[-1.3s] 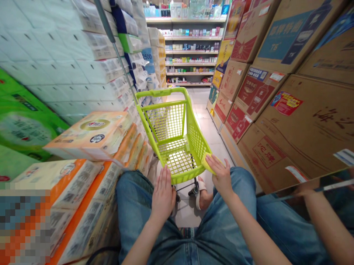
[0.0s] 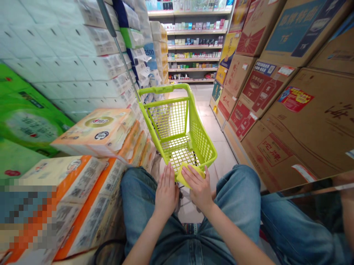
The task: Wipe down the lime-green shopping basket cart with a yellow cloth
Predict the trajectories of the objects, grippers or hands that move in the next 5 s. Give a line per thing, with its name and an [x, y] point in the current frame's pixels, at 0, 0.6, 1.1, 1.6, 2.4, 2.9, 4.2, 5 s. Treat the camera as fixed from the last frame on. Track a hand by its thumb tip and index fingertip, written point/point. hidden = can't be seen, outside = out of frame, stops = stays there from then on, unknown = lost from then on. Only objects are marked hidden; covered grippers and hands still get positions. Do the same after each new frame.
yellow cloth: [190, 175] [184, 176] [213, 163] [197, 172] [198, 172] [189, 174] [216, 161] [217, 161]
right hand: [193, 182]/[181, 170] [188, 185]/[177, 172] [215, 173]/[206, 160] [201, 179]/[189, 169] [201, 178]/[189, 167] [193, 181]/[183, 169] [219, 171]/[209, 156] [219, 170]/[209, 155]

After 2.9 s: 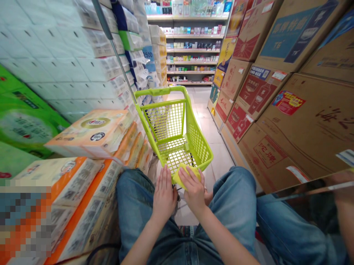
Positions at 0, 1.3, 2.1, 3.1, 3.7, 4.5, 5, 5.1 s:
yellow cloth: [186, 175] [212, 163] [213, 162] [180, 177] [200, 169] [194, 172] [212, 164] [212, 164]
right hand: [189, 183]/[179, 171] [216, 172]/[205, 157] [215, 172]/[205, 157] [185, 184]/[175, 172] [203, 178]/[193, 164] [196, 180]/[186, 166] [213, 173]/[203, 160] [213, 173]/[204, 159]

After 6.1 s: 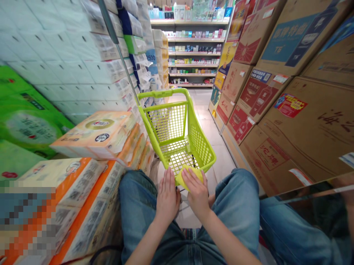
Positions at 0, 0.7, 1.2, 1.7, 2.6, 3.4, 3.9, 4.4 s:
yellow cloth: [189, 177] [201, 172] [208, 168] [184, 178] [197, 176] [207, 170] [183, 180] [213, 165]
right hand: [193, 187]/[181, 172] [203, 181]/[192, 166] [212, 178]/[200, 164] [187, 187]/[176, 174] [202, 183]/[189, 170] [210, 179]/[199, 166] [184, 186]/[175, 174] [214, 175]/[205, 161]

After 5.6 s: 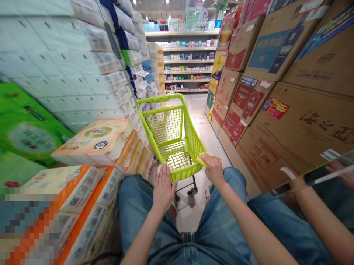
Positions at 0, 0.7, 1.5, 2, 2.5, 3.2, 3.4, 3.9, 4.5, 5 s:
lime-green shopping basket cart: [174, 138] [182, 125] [202, 133] [204, 133] [198, 135] [195, 137] stops
yellow cloth: [204, 160] [173, 149] [195, 145] [193, 147] [189, 149] [205, 146] [195, 152] [207, 146] [198, 151] [177, 163]
left hand: [176, 179]/[169, 165] [160, 143]/[155, 137] [165, 143]/[163, 135] [164, 145]/[163, 135] [160, 150]/[156, 139] [168, 168]/[166, 156] [172, 175]/[169, 161] [170, 177]/[168, 161] stops
right hand: [209, 166]/[199, 158] [168, 154]/[166, 148] [201, 153]/[191, 142] [197, 154]/[189, 142] [194, 156]/[185, 146] [210, 151]/[200, 142] [196, 157]/[187, 148] [208, 153]/[199, 141] [202, 156]/[192, 146] [181, 167]/[171, 158]

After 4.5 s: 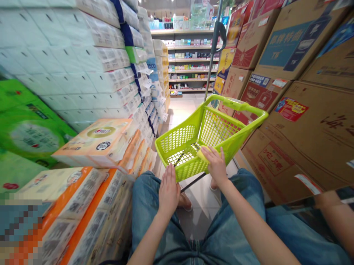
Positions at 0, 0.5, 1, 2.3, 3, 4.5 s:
yellow cloth: [206, 155] [183, 168] [182, 169] [187, 165] [182, 168] [185, 168]
right hand: [211, 161]/[200, 149] [188, 172]/[177, 162] [188, 173]/[178, 161] [194, 172]/[184, 158] [190, 174]/[179, 162] [194, 172]/[182, 161]

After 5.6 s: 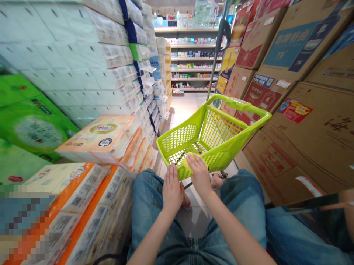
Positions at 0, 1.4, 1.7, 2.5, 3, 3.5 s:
yellow cloth: [191, 161] [180, 170] [203, 156] [206, 154] [200, 158] [183, 169]
right hand: [196, 170]/[186, 156] [188, 174]/[177, 161] [209, 166]/[198, 151] [211, 164]/[201, 149] [207, 167]/[195, 152] [190, 175]/[177, 163]

